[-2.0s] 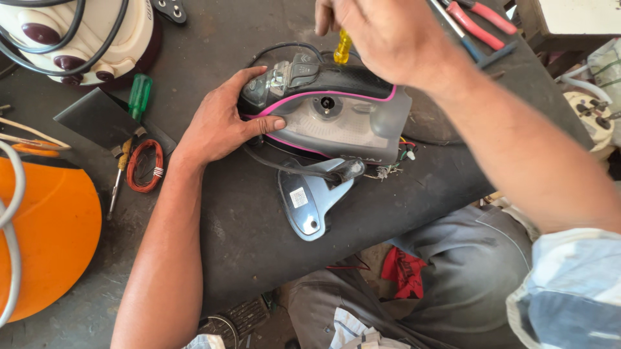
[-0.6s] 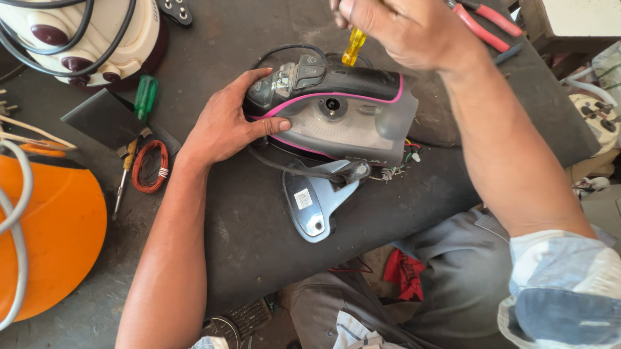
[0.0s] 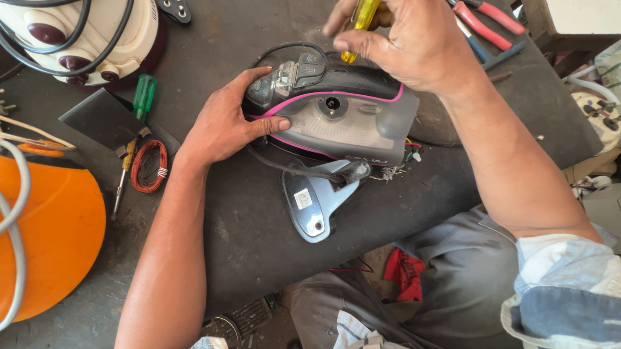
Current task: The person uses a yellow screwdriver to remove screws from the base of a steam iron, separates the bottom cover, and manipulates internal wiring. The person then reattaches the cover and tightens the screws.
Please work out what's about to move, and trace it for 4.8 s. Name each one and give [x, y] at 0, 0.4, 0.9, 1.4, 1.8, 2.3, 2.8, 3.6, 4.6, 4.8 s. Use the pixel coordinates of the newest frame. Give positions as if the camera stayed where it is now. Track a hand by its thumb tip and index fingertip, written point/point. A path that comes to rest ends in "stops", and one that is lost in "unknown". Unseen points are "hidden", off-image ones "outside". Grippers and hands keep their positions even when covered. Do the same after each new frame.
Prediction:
right hand: [338, 41]/[340, 24] [345, 44]/[343, 20] [346, 42]/[330, 15] [345, 50]/[330, 23] [342, 54]/[332, 30] [343, 52]/[333, 29] [337, 51]/[338, 30] [346, 56]/[343, 30] [345, 51]/[329, 15] [344, 47]/[326, 3]

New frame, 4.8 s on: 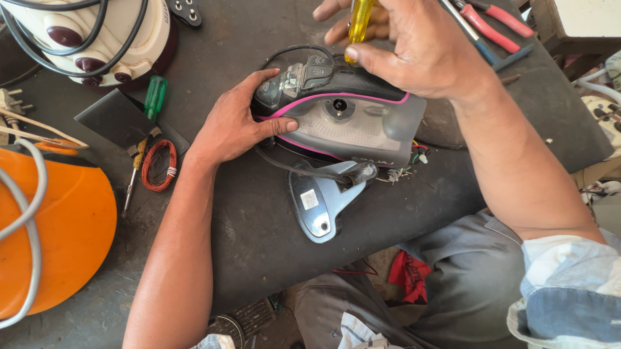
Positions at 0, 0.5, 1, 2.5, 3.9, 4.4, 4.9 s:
left hand: [298, 130]/[274, 70] [298, 130]/[274, 70] [300, 129]/[276, 69] [307, 122]/[281, 65] stops

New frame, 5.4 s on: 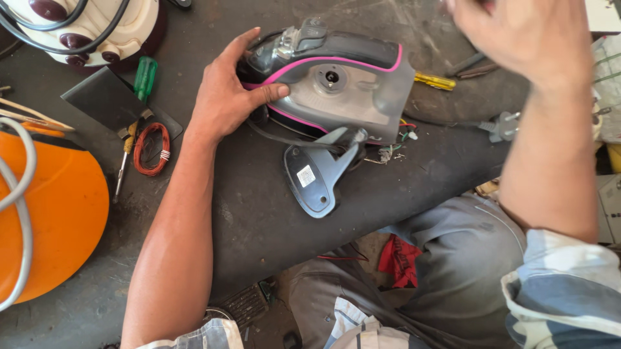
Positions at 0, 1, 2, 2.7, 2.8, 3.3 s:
grey and pink steam iron: [331, 84] [334, 88] [340, 84] [344, 82] [343, 81] [336, 81]
left hand: [290, 95]/[256, 29] [297, 103]/[274, 41] [281, 127]/[260, 24] [255, 102]/[256, 30] [250, 101]/[257, 33] [238, 92]/[239, 25]
right hand: [453, 31]/[461, 16] [346, 88]/[351, 79] [356, 89]/[354, 81] [466, 57]/[471, 43] [458, 83]/[467, 65] [437, 112]/[442, 93]

